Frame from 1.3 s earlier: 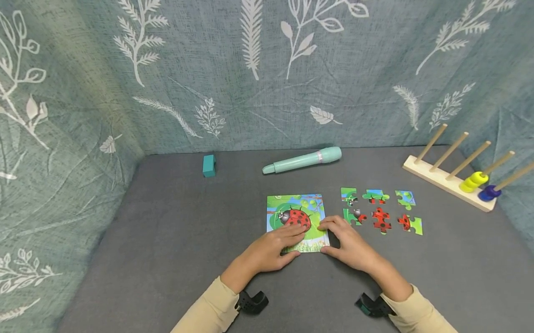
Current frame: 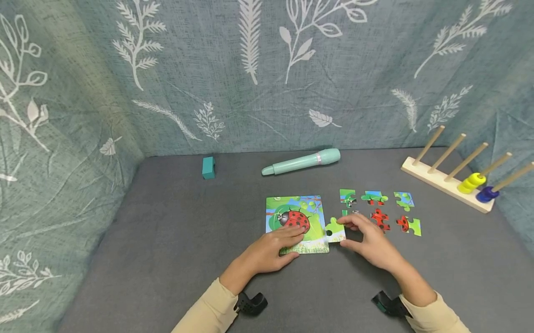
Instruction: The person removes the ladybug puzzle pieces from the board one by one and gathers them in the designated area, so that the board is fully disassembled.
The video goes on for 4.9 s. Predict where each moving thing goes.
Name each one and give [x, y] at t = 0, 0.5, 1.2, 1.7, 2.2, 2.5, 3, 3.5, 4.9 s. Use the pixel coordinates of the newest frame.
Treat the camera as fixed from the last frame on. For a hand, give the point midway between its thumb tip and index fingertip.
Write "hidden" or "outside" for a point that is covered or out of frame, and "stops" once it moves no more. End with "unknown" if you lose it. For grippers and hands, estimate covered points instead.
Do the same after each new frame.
green and white corner puzzle piece: [336, 232] [390, 238] [415, 250] stops
left hand: [291, 242] [291, 243] [291, 243] [290, 244] [290, 243] [284, 239] [271, 237] stops
right hand: [326, 231] [376, 237] [402, 248] [404, 246] [382, 239] [343, 238] [300, 235] [289, 239] [291, 233]

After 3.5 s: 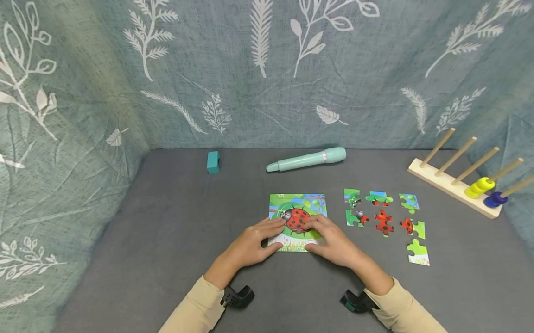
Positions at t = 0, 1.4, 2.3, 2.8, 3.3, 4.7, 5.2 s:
green and white edge puzzle piece: [300, 243] [302, 235] [344, 234] [385, 248] [388, 248] stops
right hand: [292, 236] [294, 230] [336, 230] [373, 242] [376, 244] [301, 222] [275, 230]

